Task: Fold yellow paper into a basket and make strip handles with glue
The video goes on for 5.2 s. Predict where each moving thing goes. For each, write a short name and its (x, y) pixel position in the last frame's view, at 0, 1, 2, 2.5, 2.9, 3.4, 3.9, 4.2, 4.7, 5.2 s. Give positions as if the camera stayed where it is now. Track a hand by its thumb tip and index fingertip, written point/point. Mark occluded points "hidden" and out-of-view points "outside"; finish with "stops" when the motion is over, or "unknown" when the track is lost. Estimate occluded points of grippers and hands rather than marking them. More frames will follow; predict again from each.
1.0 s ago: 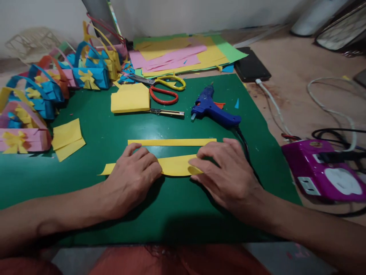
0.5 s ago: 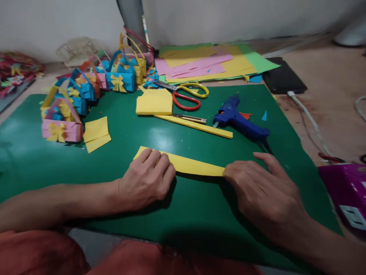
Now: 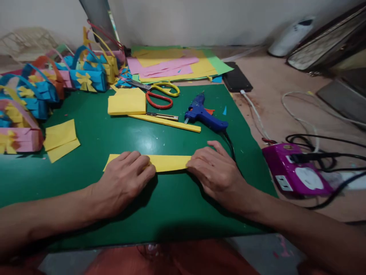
yellow paper strip: (169, 163) (167, 165) (167, 164) (167, 165) (168, 165) (168, 165) (168, 165) (166, 164) (161, 164) (166, 165)
left hand: (147, 167)/(149, 171) (146, 161)/(140, 168) (143, 160)/(139, 167) (144, 159)/(139, 167) (144, 159)/(139, 167) (144, 159)/(139, 167) (144, 159)/(138, 166) (140, 161)/(146, 162) (140, 170)/(161, 166) (132, 169)/(147, 166)
right hand: (194, 163)/(190, 170) (188, 161)/(192, 170) (189, 160)/(192, 169) (190, 162)/(193, 170) (191, 161)/(194, 170) (190, 161)/(193, 169) (190, 161)/(192, 168) (191, 163)/(175, 158) (183, 172)/(167, 163) (212, 176)/(197, 167)

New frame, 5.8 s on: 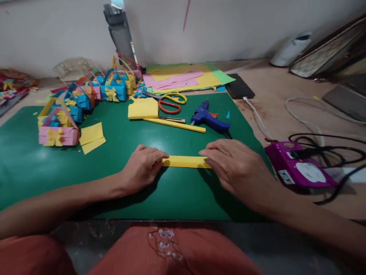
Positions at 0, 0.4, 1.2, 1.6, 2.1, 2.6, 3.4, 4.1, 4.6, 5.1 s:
yellow paper strip: (183, 162) (174, 162) (173, 161) (172, 161) (172, 160) (175, 161) (176, 161) (180, 162) (185, 161) (185, 160)
left hand: (163, 159)/(167, 160) (167, 161)/(169, 162) (147, 160)/(143, 166) (142, 157)/(139, 165) (143, 156)/(140, 164) (143, 158)/(149, 154) (133, 165)/(148, 159) (171, 175)/(170, 172) (176, 179)/(181, 165) (175, 165)/(174, 166)
right hand: (210, 156)/(201, 157) (179, 160)/(179, 163) (176, 159)/(181, 164) (176, 157)/(181, 163) (177, 157)/(181, 163) (177, 160)/(178, 161) (177, 160)/(177, 160) (185, 156)/(182, 152) (201, 167)/(197, 163) (198, 163)/(197, 162)

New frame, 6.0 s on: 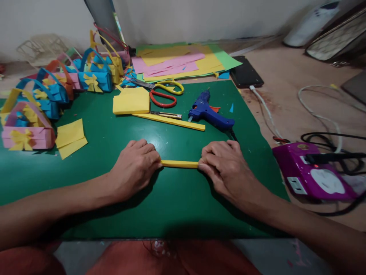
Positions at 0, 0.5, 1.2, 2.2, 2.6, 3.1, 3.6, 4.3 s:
yellow paper strip: (179, 164) (179, 163) (183, 163) (183, 163) (182, 163) (180, 162) (183, 163) (194, 165)
left hand: (162, 159)/(155, 166) (158, 157)/(150, 164) (159, 157)/(151, 164) (157, 155)/(151, 164) (157, 157)/(151, 164) (156, 163)/(176, 158) (156, 164)/(175, 160) (171, 165)/(185, 161)
right hand: (200, 161)/(203, 170) (205, 157)/(208, 168) (213, 158)/(212, 168) (211, 155)/(211, 163) (210, 155)/(210, 161) (205, 163)/(185, 154) (220, 169)/(203, 159) (201, 154)/(198, 160)

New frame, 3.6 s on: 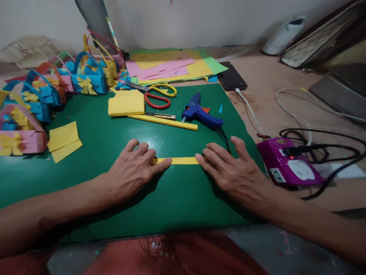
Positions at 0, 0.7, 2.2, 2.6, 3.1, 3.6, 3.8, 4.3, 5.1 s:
yellow paper strip: (178, 160) (189, 162) (166, 164) (167, 164) (167, 164) (171, 163) (174, 163) (169, 163) (176, 162)
left hand: (153, 163)/(171, 158) (167, 163)/(181, 159) (143, 163)/(140, 169) (141, 160)/(139, 168) (141, 162)/(138, 168) (141, 163)/(165, 154) (148, 165)/(171, 160) (121, 175)/(137, 163) (175, 220)/(168, 161)
right hand: (212, 165)/(197, 156) (195, 151)/(192, 157) (180, 159)/(180, 161) (178, 158)/(179, 162) (178, 158)/(178, 161) (177, 158)/(176, 153) (178, 157)/(176, 153) (178, 156)/(176, 153) (184, 171)/(172, 163)

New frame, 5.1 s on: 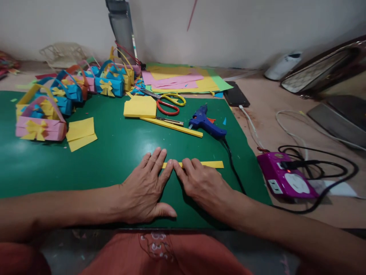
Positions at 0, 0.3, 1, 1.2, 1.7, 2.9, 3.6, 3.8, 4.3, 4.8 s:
yellow paper strip: (181, 164) (184, 165) (179, 164) (177, 165) (184, 161) (180, 138) (189, 155) (187, 150) (182, 149) (181, 150)
left hand: (176, 217)/(173, 162) (175, 216)/(172, 164) (155, 205)/(145, 163) (155, 190)/(143, 161) (176, 163)/(175, 162) (148, 131)/(149, 138) (177, 153)/(175, 158) (164, 146)/(165, 151) (142, 143)/(145, 148) (163, 145)/(165, 131)
right hand: (188, 174)/(177, 165) (218, 172)/(206, 164) (224, 171)/(214, 168) (222, 170)/(211, 163) (195, 163)/(192, 166) (215, 143)/(203, 146) (197, 152)/(194, 158) (206, 151)/(199, 157) (209, 151)/(199, 156) (203, 152)/(196, 156)

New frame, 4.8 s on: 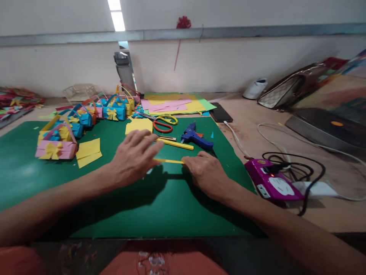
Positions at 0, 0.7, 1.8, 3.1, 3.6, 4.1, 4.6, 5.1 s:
yellow paper strip: (174, 162) (172, 162) (167, 162) (161, 163) stops
blue hot glue gun: (194, 135) (194, 135) (193, 136) (216, 142) (203, 158) (205, 163) (208, 157) (208, 157)
left hand: (157, 157)/(158, 145) (161, 163)/(154, 172) (157, 161)/(155, 164) (148, 168)/(148, 171) (150, 168)/(152, 166) (149, 168)/(155, 163) stops
right hand: (192, 162)/(188, 167) (190, 158)/(184, 157) (193, 147)/(193, 133) (203, 156)/(199, 153) (192, 167)/(190, 167) (196, 170)/(195, 171) (198, 163)/(201, 165) (198, 163)/(201, 165)

